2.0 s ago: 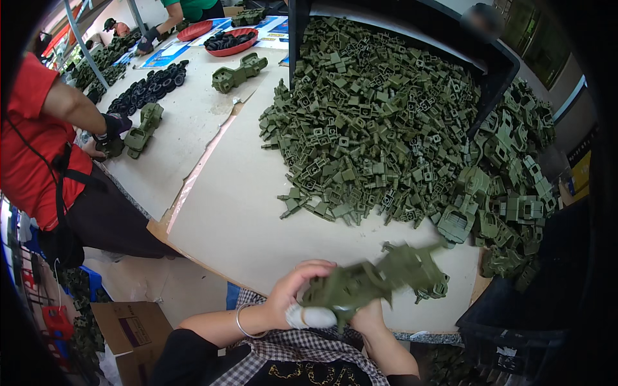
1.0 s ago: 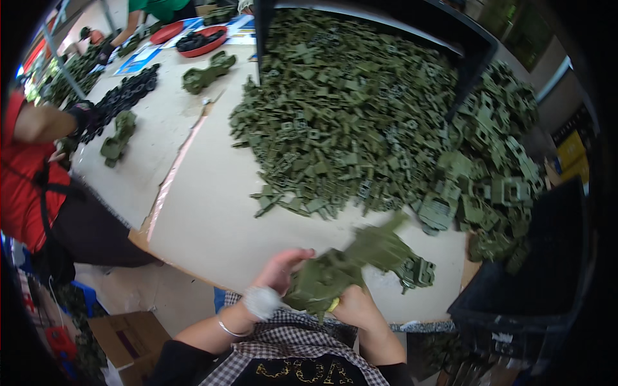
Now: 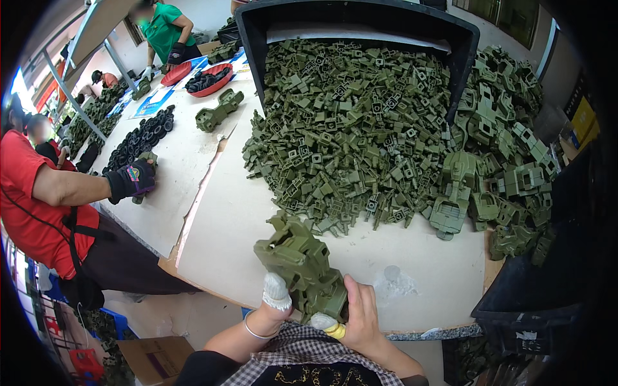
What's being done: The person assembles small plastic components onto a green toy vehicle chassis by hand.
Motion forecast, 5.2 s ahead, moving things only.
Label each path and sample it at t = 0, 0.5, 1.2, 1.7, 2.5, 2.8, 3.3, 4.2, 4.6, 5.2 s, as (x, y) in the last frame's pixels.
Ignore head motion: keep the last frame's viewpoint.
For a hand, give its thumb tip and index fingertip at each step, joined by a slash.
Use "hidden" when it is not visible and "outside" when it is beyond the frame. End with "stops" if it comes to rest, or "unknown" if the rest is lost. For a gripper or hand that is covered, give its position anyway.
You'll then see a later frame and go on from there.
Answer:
green toy vehicle chassis half: (290, 270) (288, 272) (290, 263) (292, 255) (289, 269) (322, 280) (304, 284) (296, 277) (313, 268) (314, 274)
green toy vehicle chassis half: (311, 270) (309, 274) (306, 260) (306, 255) (293, 260) (330, 270) (330, 270) (326, 263) (312, 256) (313, 262)
left hand: (274, 272)/(301, 242) (268, 270)/(299, 250) (290, 265)/(301, 245) (301, 263)/(301, 246) (297, 288)/(305, 274) (318, 264)/(320, 232) (322, 280)/(330, 261) (319, 264)/(324, 254) (272, 272)/(280, 246) (284, 285)/(280, 247)
right hand: (317, 317)/(350, 275) (316, 324)/(339, 280) (314, 311)/(336, 265) (316, 307)/(336, 260) (327, 295)/(334, 258) (341, 290)/(340, 251) (335, 291)/(338, 255) (335, 281)/(334, 251) (347, 272)/(355, 235) (306, 272)/(298, 241)

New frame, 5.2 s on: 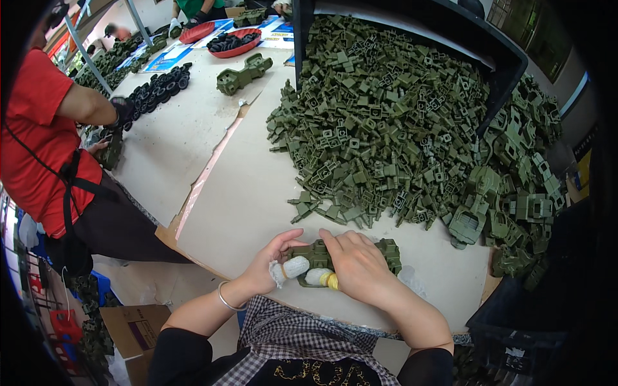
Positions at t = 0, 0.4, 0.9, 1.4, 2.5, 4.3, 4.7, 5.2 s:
green toy vehicle chassis half: (333, 264) (316, 256) (168, 116) stops
green toy vehicle chassis half: (336, 252) (324, 245) (173, 115) stops
green toy vehicle chassis half: (469, 206) (469, 206) (468, 203) (350, 340) (300, 240) (352, 337) (346, 315) (301, 231)
green toy vehicle chassis half: (480, 208) (480, 208) (478, 207) (366, 334) (447, 252) stops
left hand: (301, 272)/(301, 231) (290, 252)/(297, 235) (232, 169)/(248, 170) (345, 314)/(374, 272) (290, 199)/(301, 198) (333, 351)/(331, 331) (337, 330)/(350, 308) (268, 249)/(302, 253)
right hand: (329, 262)/(328, 228) (337, 266)/(342, 233) (457, 235)/(479, 228) (393, 339)/(382, 314) (385, 228)/(398, 202) (356, 331)/(355, 316) (359, 316)/(361, 305) (378, 222)/(381, 209)

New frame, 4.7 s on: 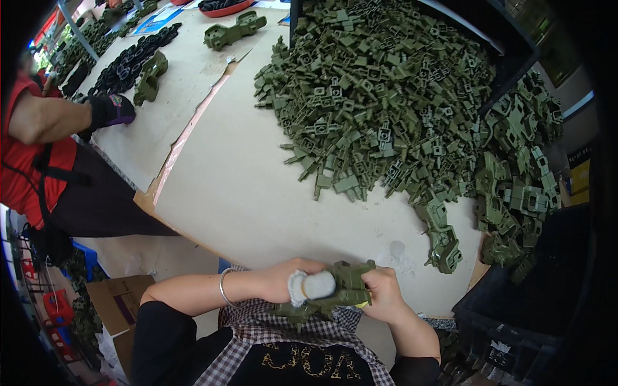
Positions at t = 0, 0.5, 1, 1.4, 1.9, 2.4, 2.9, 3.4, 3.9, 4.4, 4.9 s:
green toy vehicle chassis half: (330, 292) (284, 197) (307, 192) (377, 265) (380, 266) (321, 229) (289, 224) (299, 230) (308, 221) (306, 224) (306, 219)
green toy vehicle chassis half: (439, 235) (439, 235) (439, 235) (439, 235) (439, 235) (439, 235) (426, 243) (334, 236) (340, 226) stops
small green plastic axle piece: hidden (379, 173) (314, 245) hidden hidden hidden (312, 264) hidden hidden hidden hidden
left hand: (320, 308)/(334, 283) (247, 216)/(285, 221) (267, 224)/(303, 215) (331, 300)/(329, 246) (341, 302)/(335, 252) (298, 246)/(320, 221) (247, 208)/(303, 208) (276, 228)/(318, 200) (307, 232)/(328, 205) (314, 215)/(324, 207) (312, 219)/(327, 209)
right hand: (344, 293)/(346, 281) (368, 192)/(372, 177) (328, 265)/(335, 254) (322, 283)/(324, 264) (305, 283)/(314, 258) (336, 289)/(335, 271) (420, 272)/(439, 254) (317, 285)/(359, 246) (317, 279)/(356, 231) (323, 279)/(352, 229) (325, 279)/(353, 228)

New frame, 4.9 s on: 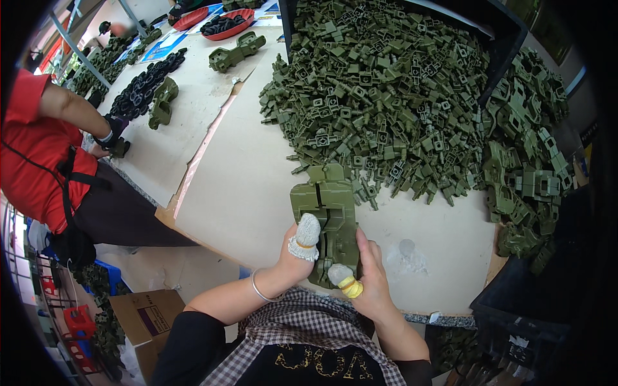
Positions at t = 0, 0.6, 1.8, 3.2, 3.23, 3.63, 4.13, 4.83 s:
green toy vehicle chassis half: (313, 222) (313, 223) (321, 231) (343, 223) (348, 222) (347, 239) (322, 231) (190, 77)
green toy vehicle chassis half: (337, 223) (337, 225) (330, 220) (345, 210) (349, 209) (350, 227) (329, 220) (191, 71)
left hand: (317, 221)/(333, 212) (318, 223)/(326, 212) (309, 271)/(315, 248) (306, 232)/(311, 206) (309, 232)/(313, 208) (316, 248)/(318, 221) (289, 222)/(291, 206) (286, 191)/(302, 185)
right hand: (335, 279)/(359, 228) (331, 278)/(358, 228) (349, 260)/(360, 219) (349, 234)/(368, 195) (340, 234)/(352, 197) (342, 236)/(347, 200) (352, 251)/(361, 206) (500, 215)/(511, 206)

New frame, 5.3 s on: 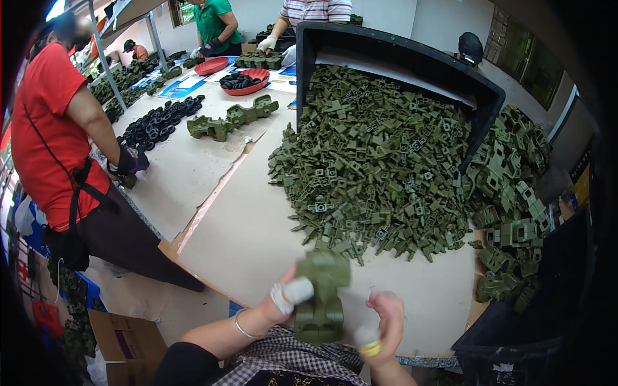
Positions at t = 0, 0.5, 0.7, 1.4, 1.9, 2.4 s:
green toy vehicle chassis half: (313, 296) (290, 291) (286, 285) (302, 295) (307, 328) (321, 352)
green toy vehicle chassis half: (331, 296) (420, 306) (426, 277) stops
small green plastic axle piece: hidden hidden hidden (352, 282) (335, 317) hidden
left hand: (303, 278)/(319, 261) (265, 272)/(290, 259) (268, 255)/(289, 252) (296, 255)/(327, 271) (316, 338)/(329, 291) (314, 360)/(326, 347)
right hand: (356, 325)/(380, 295) (432, 299)/(447, 277) (418, 273)/(436, 252) (369, 290)/(369, 279) (340, 322)/(343, 311) (339, 350)/(340, 332)

